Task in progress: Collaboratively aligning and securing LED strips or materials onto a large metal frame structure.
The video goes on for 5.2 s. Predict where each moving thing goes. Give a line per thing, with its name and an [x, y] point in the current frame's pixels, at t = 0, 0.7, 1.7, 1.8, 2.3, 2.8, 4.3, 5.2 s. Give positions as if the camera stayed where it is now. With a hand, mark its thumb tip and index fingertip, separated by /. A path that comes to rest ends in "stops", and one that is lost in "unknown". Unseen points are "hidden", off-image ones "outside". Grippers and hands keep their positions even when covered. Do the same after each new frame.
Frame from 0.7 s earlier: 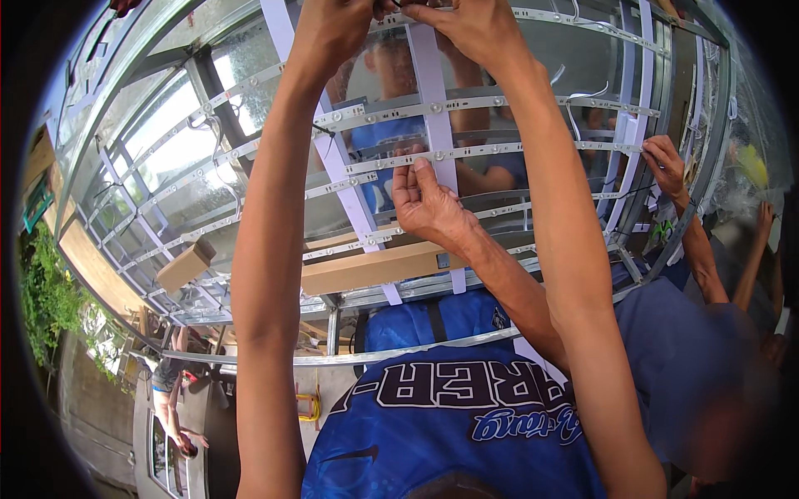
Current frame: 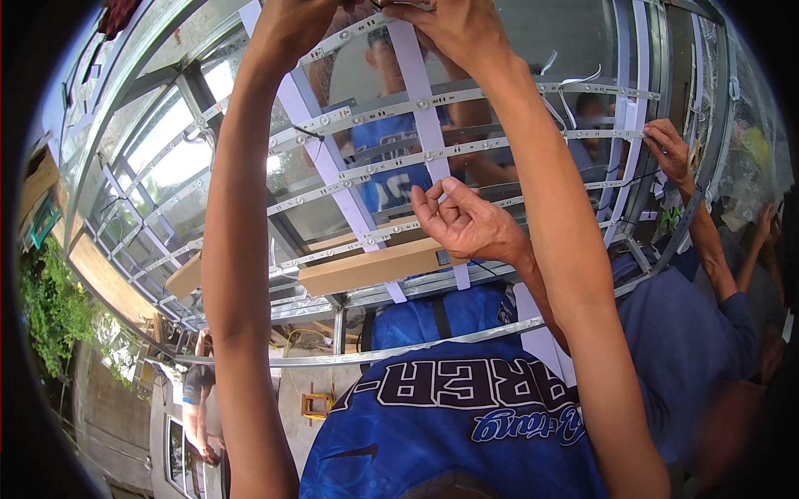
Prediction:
left hand: outside outside [369, 22]/outside [372, 17]/outside [383, 17]/[385, 8] [380, 16]/[386, 5] [384, 19]/outside [386, 36]/[367, 1]
right hand: [396, 8]/outside [413, 0]/outside [418, 10]/[412, 2] [418, 12]/[414, 3] [403, 13]/[404, 2] [417, 17]/[414, 7] [401, 24]/outside [409, 22]/[399, 12]

